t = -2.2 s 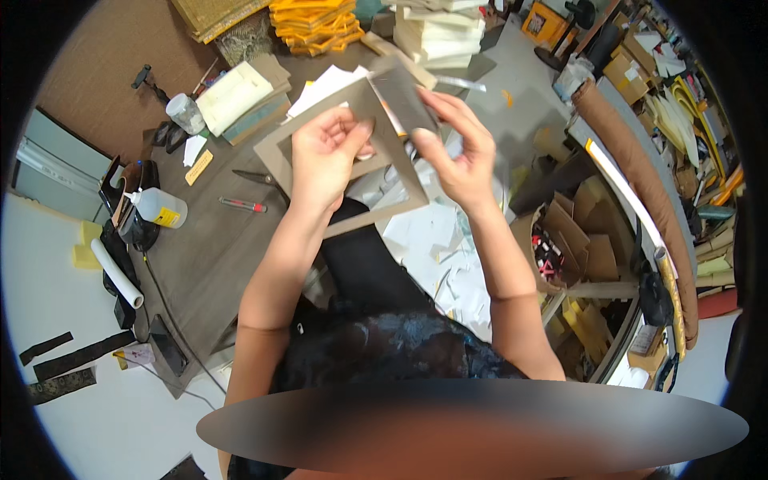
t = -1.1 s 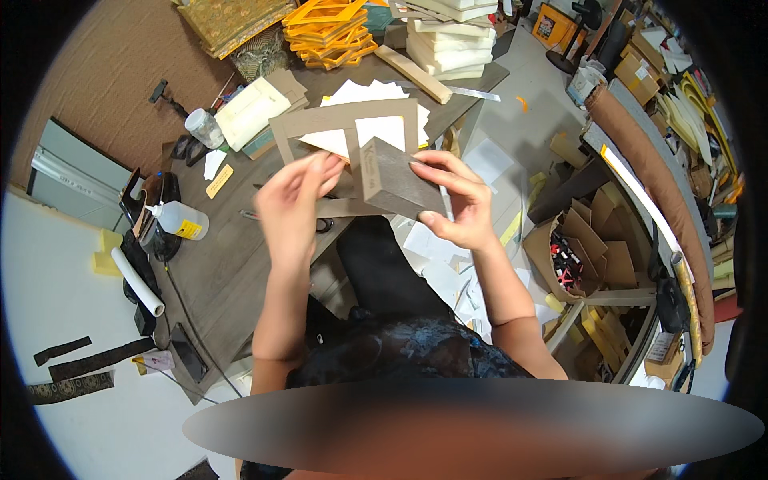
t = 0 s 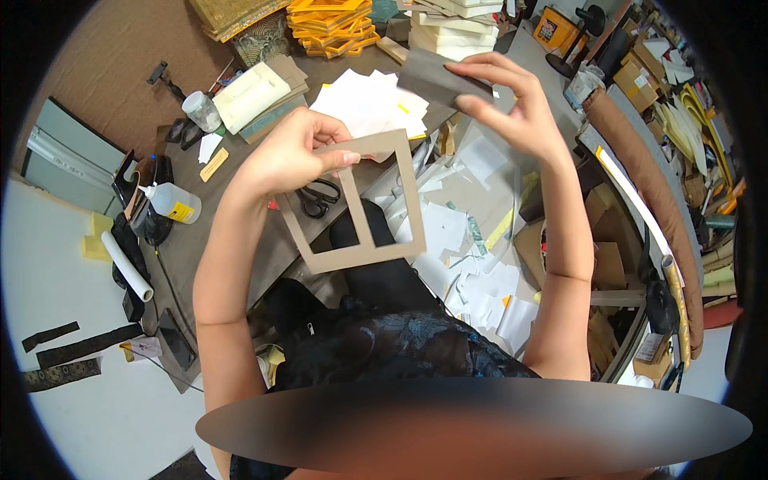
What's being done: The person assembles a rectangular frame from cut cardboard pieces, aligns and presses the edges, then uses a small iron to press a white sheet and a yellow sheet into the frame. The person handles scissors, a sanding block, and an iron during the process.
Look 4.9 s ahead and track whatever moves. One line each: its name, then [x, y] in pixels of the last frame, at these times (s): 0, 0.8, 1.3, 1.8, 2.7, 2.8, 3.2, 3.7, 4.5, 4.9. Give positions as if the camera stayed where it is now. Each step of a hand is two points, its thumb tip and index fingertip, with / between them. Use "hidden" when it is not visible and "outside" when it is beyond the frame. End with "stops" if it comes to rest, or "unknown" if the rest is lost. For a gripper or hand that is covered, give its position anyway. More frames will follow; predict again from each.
cardboard frame with two windows: [355, 202] [385, 178] [387, 187] [386, 190] [354, 170] [343, 183] [376, 192] [342, 182] [331, 155] [359, 193]
gray sanding block: [444, 83] [417, 102] [405, 94] [372, 115] [396, 193] [391, 211] [372, 116] [412, 130] [387, 184] [416, 149]
left hand: [359, 162]/[349, 163] [353, 124]/[369, 122] [356, 133]/[372, 122] [351, 137]/[368, 128] [280, 146]/[272, 118] [316, 153]/[311, 115] [362, 149]/[376, 149] [303, 132]/[322, 132] [265, 137]/[276, 119] [348, 156]/[367, 155]
right hand: [463, 104]/[451, 63] [438, 133]/[419, 92] [425, 128]/[411, 88] [402, 138]/[376, 101] [424, 219]/[400, 178] [423, 233]/[392, 195] [399, 150]/[383, 102] [431, 156]/[412, 122] [415, 214]/[392, 171] [451, 185]/[422, 135]

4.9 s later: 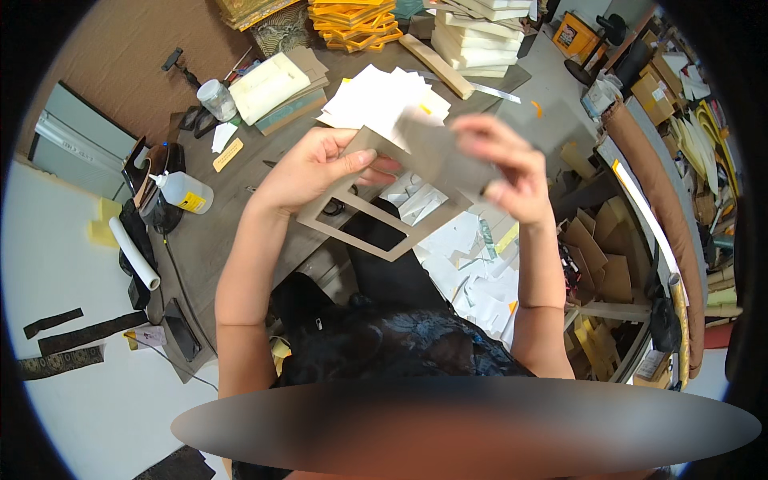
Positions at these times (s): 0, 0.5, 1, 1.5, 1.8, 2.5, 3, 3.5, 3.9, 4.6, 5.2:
cardboard frame with two windows: [382, 194] [402, 201] [390, 191] [364, 166] [380, 153] [342, 147] [337, 154] [335, 157] [333, 157] [343, 155] [344, 139]
gray sanding block: [446, 156] [409, 105] [408, 125] [420, 194] [438, 180] [419, 230] [451, 126] [474, 137] [477, 146] [423, 111] [413, 128]
left hand: [374, 156]/[392, 156] [382, 151]/[397, 143] [353, 139]/[371, 131] [292, 143]/[310, 125] [233, 121]/[232, 107] [384, 118]/[388, 120] [395, 142]/[397, 144] [390, 133]/[391, 134] [386, 133]/[389, 132] [409, 167]/[391, 129] [397, 184]/[401, 157]
right hand: [478, 195]/[453, 142] [430, 129]/[414, 92] [430, 153]/[407, 113] [450, 226]/[427, 178] [459, 225]/[447, 169] [450, 264]/[436, 214] [458, 161]/[459, 118] [473, 177]/[478, 138] [477, 182]/[480, 144] [427, 146]/[428, 106] [453, 152]/[435, 105]

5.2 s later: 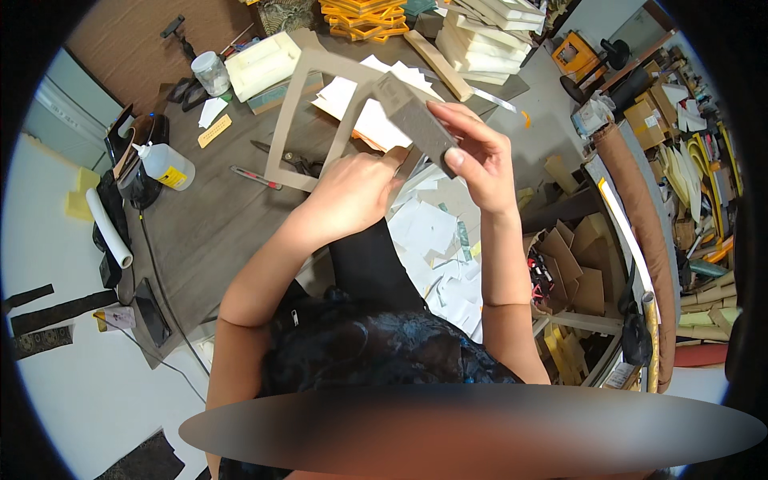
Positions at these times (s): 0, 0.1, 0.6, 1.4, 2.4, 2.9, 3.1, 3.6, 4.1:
cardboard frame with two windows: [342, 126] [356, 103] [328, 138] [321, 173] [306, 137] [319, 137] [325, 140] [332, 138] [379, 162]
gray sanding block: [416, 124] [451, 115] [413, 191] [463, 77] [395, 180] [418, 137] [406, 145] [435, 176] [456, 162]
left hand: [390, 178]/[398, 152] [387, 165]/[394, 151] [378, 107]/[369, 114] [378, 171]/[376, 152] [339, 138]/[334, 109] [375, 125]/[377, 126] [384, 131]/[382, 125] [382, 125]/[378, 123] [308, 100]/[300, 79]
right hand: [455, 153]/[440, 103] [469, 149]/[456, 106] [424, 241]/[426, 180] [471, 115]/[476, 74] [410, 228]/[407, 171] [414, 176]/[429, 138] [409, 184]/[421, 144] [458, 220]/[447, 155] [480, 198]/[467, 150]

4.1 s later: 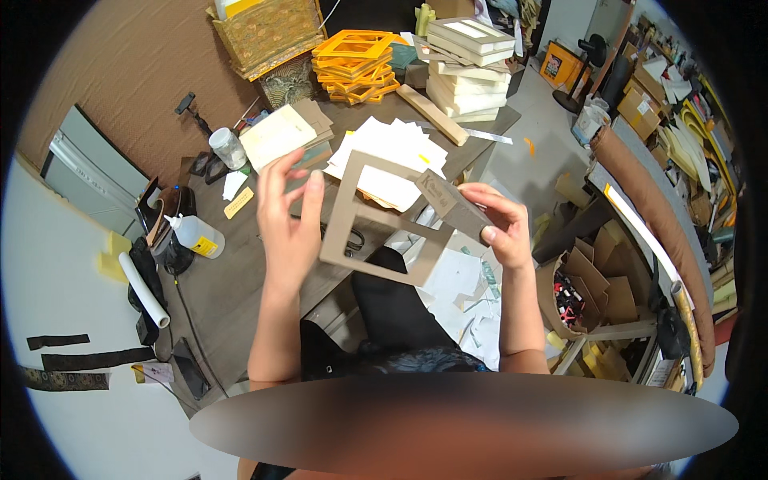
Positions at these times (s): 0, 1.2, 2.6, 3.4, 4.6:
cardboard frame with two windows: [386, 220] [470, 200] [468, 179] [440, 166] [401, 186]
gray sanding block: [455, 208] [443, 178] [446, 183] [501, 194] [439, 181]
left hand: [315, 173]/[306, 155] [380, 211]/[392, 214] [388, 219]/[394, 224] [365, 211]/[368, 213] [398, 226]/[398, 210]
right hand: [481, 236]/[463, 194] [425, 212]/[459, 183] [439, 216]/[462, 184] [492, 236]/[532, 191] [435, 217]/[450, 179]

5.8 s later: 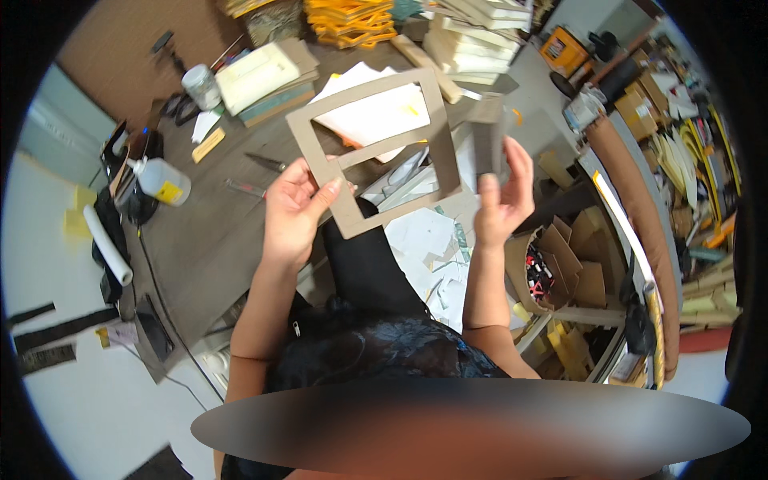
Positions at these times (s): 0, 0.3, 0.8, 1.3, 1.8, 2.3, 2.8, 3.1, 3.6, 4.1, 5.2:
cardboard frame with two windows: [378, 149] [266, 224] [234, 258] [230, 254] [230, 254] [230, 254] [230, 254] [230, 254] [230, 254] [229, 250] [233, 245]
gray sanding block: [487, 140] [378, 172] [254, 227] [242, 236] [242, 248] [217, 247] [225, 230] [227, 220] [233, 205] [247, 215] [244, 260]
left hand: [337, 182]/[336, 161] [230, 241]/[226, 231] [244, 294]/[226, 281] [253, 291]/[229, 279] [255, 290]/[229, 279] [255, 290]/[227, 277] [257, 289]/[230, 276] [257, 289]/[231, 277] [257, 289]/[230, 277] [255, 288]/[227, 276] [266, 286]/[221, 271]
right hand: [479, 173]/[503, 141] [386, 195]/[390, 163] [262, 247]/[255, 220] [253, 255]/[245, 230] [254, 267]/[244, 242] [230, 264]/[217, 239] [235, 247]/[225, 223] [239, 241]/[227, 219] [242, 222]/[233, 199] [260, 232]/[249, 207] [263, 277]/[246, 254]

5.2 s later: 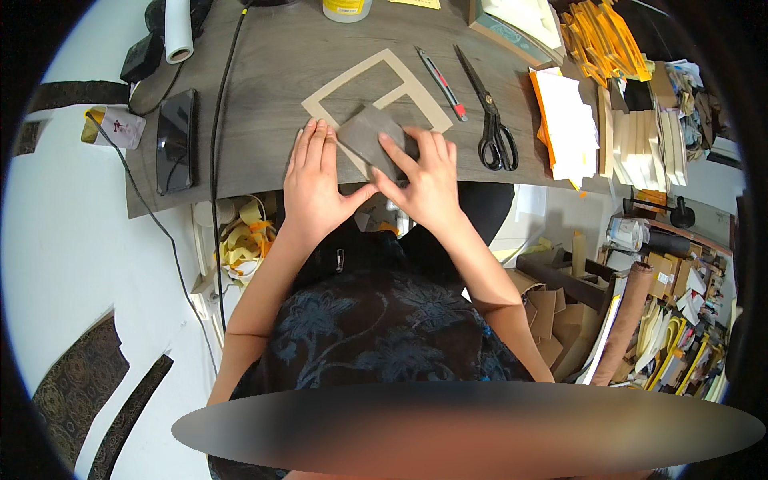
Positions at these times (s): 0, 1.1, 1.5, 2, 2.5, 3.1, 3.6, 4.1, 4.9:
cardboard frame with two windows: [376, 116] [358, 116] [360, 116] [370, 125] [261, 102] [438, 102] [454, 122] [462, 169] [469, 144]
gray sanding block: [374, 142] [404, 110] [406, 116] [497, 173] [528, 190] [574, 175] [584, 179] [503, 115] [512, 173]
left hand: [371, 184]/[331, 130] [341, 183]/[311, 124] [346, 184]/[313, 121] [331, 178]/[327, 149] [183, 191]/[204, 204] [336, 138]/[340, 156] [361, 144]/[356, 167] [400, 156]/[387, 176] [403, 143]/[385, 171]
right hand: [381, 175]/[386, 139] [406, 135]/[415, 105] [405, 142]/[417, 112] [482, 197]/[509, 175] [523, 217]/[537, 192] [559, 215]/[592, 175] [562, 211]/[596, 179] [495, 163]/[523, 98] [535, 216]/[527, 158]

